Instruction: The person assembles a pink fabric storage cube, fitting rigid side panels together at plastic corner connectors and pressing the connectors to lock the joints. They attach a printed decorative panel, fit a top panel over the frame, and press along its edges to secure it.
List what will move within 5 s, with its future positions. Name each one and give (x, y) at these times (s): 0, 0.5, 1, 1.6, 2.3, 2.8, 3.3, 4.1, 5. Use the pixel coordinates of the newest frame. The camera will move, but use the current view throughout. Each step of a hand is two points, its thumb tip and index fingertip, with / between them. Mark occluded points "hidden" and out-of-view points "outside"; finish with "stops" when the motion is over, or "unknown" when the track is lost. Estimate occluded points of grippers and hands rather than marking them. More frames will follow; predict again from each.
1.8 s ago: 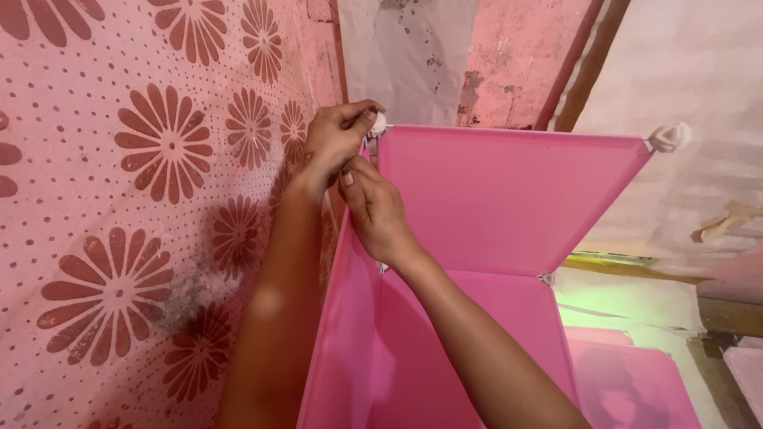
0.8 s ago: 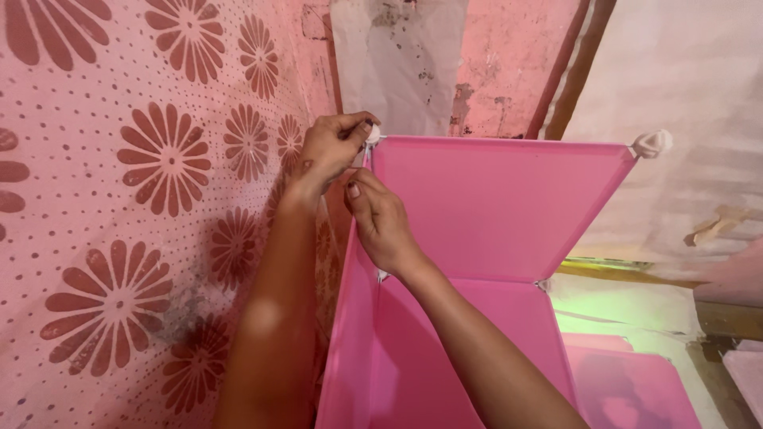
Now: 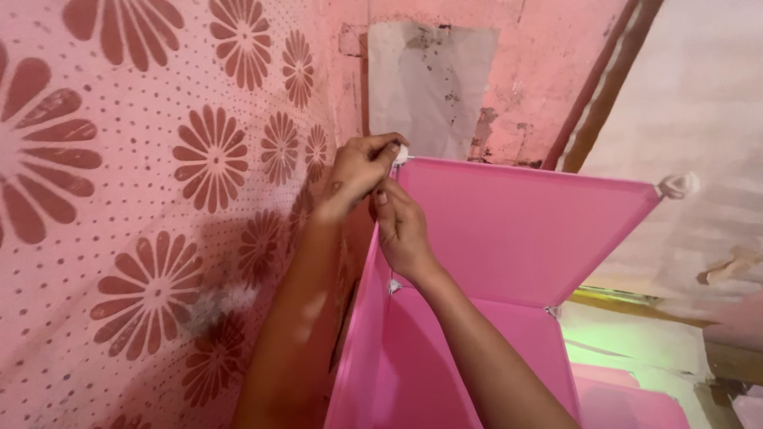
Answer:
plain pink square panel: (364, 322) (367, 299) (339, 314) (343, 297) (346, 279) (353, 274) (358, 260) (356, 262) (314, 303)
left hand: (396, 144)/(403, 138) (365, 187)/(365, 160) (295, 391)/(294, 317) outside/(321, 427) outside outside outside outside/(298, 402) (483, 386)/(481, 349)
right hand: (382, 191)/(377, 207) (382, 193)/(367, 184) (339, 329)/(327, 284) outside outside outside outside outside (537, 339)/(483, 323)

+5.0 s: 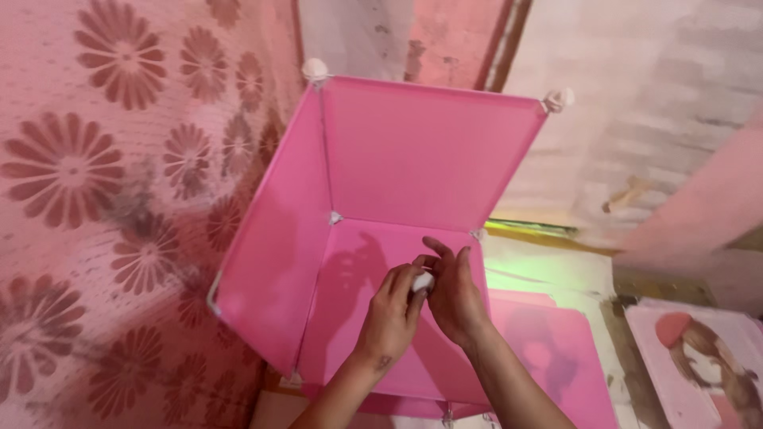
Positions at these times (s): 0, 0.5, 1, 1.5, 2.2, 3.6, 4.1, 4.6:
white round connector: (422, 282) (438, 320) (479, 336) (490, 333) stops
plain pink square panel: (546, 360) (546, 360) (546, 360) (546, 360) (606, 339) (677, 320) outside outside
left hand: (423, 288)/(421, 259) (442, 326)/(446, 310) (473, 334)/(482, 323) (566, 342)/(557, 328) (570, 367)/(563, 353) (585, 292)/(568, 267) (659, 297)/(647, 300) (638, 235)/(638, 220)
right hand: (469, 248)/(425, 242) (461, 315)/(455, 310) (528, 337)/(521, 334) (565, 352)/(558, 351) (584, 368)/(603, 365) (670, 316)/(659, 322) (684, 265)/(652, 257) (736, 230)/(699, 259)

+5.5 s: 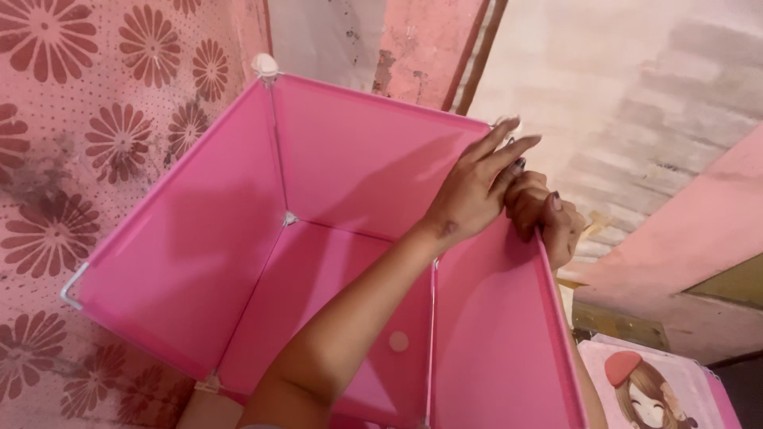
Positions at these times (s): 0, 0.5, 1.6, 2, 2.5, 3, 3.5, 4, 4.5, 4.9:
plain pink square panel: (498, 334) (500, 321) (504, 310) (509, 311) (499, 305) (499, 305) (497, 304) (496, 304) stops
left hand: (517, 169)/(534, 138) (572, 281)/(578, 257) (511, 139)/(532, 115) (510, 135)/(529, 114) (509, 137)/(532, 117) (505, 135)/(532, 114) (505, 135)/(530, 116) (506, 136)/(530, 116) (499, 138)/(529, 117) (500, 134)/(531, 112)
right hand: (556, 195)/(527, 232) (552, 186)/(527, 224) (578, 193)/(543, 231) (580, 198)/(545, 234) (566, 196)/(534, 231) (562, 196)/(534, 231) (560, 197)/(534, 233) (560, 197)/(529, 231) stops

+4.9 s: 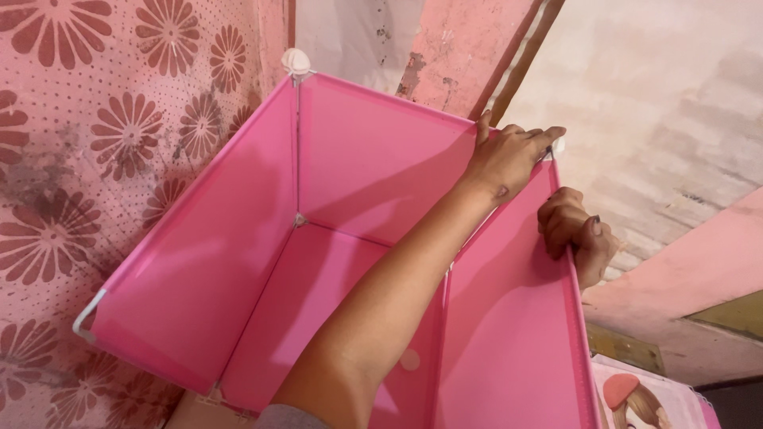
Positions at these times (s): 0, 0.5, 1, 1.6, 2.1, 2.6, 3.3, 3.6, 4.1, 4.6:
plain pink square panel: (515, 327) (515, 328) (512, 328) (512, 319) (519, 317) (521, 325) (512, 329) (505, 308) (501, 302) (505, 314)
left hand: (530, 146)/(565, 127) (526, 149)/(563, 129) (534, 150)/(566, 128) (545, 148)/(562, 139) (554, 145)/(555, 145) (540, 160)/(556, 143) (454, 364)/(463, 358) (434, 394)/(456, 379) outside/(418, 423) outside
right hand: (600, 223)/(559, 255) (597, 227)/(559, 258) (591, 234)/(554, 259) (591, 232)/(554, 257) (588, 236)/(558, 264) (591, 230)/(557, 254) (518, 371)/(540, 340) (487, 417)/(516, 391) outside outside/(467, 426)

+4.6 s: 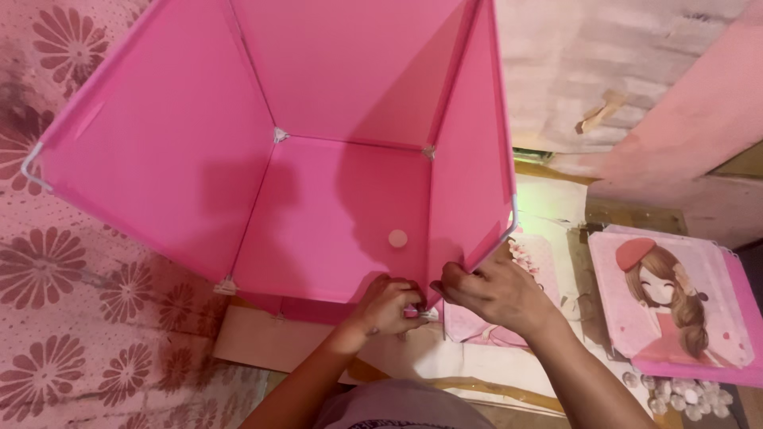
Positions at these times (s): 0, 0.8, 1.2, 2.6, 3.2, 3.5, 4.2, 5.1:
plain pink square panel: (471, 173) (472, 170) (469, 170) (465, 255) stops
plain pink square panel: hidden hidden hidden (483, 231) (483, 231) (483, 231) (472, 234) (514, 213)
printed panel of girl with flowers in hair: (515, 280) (515, 280) (515, 280) (515, 280) (522, 274) (512, 276) (516, 276) (532, 260)
left hand: (423, 323)/(419, 308) (419, 324)/(420, 306) (425, 326)/(413, 315) (590, 330)/(595, 302) (516, 311)/(513, 300) (491, 329)/(485, 318) (446, 290)/(422, 285) (461, 249)/(451, 246)
right hand: (440, 288)/(446, 280) (436, 286)/(442, 276) (430, 284)/(435, 285) (497, 269)/(495, 255) (530, 300)/(528, 301) (491, 316)/(491, 317) (485, 321)/(484, 300) (498, 302)/(508, 289)

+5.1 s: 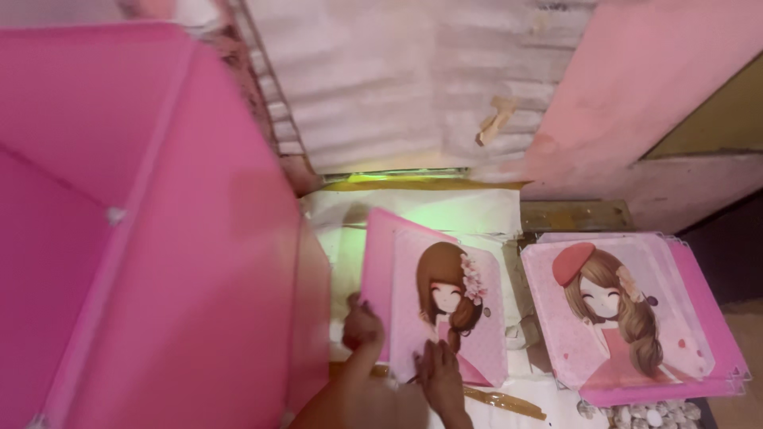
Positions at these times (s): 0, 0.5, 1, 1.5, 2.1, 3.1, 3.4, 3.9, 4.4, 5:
plain pink square panel: (381, 280) (315, 341) outside outside outside hidden hidden hidden hidden hidden
printed panel of girl with flowers in hair: (447, 307) (441, 348) (441, 348) (441, 348) (441, 348) hidden hidden hidden hidden hidden
left hand: (366, 304)/(358, 299) (389, 325)/(378, 302) outside unknown
right hand: (418, 360)/(431, 341) (396, 396)/(403, 343) (410, 352)/(437, 331) (476, 423)/(492, 393) unknown

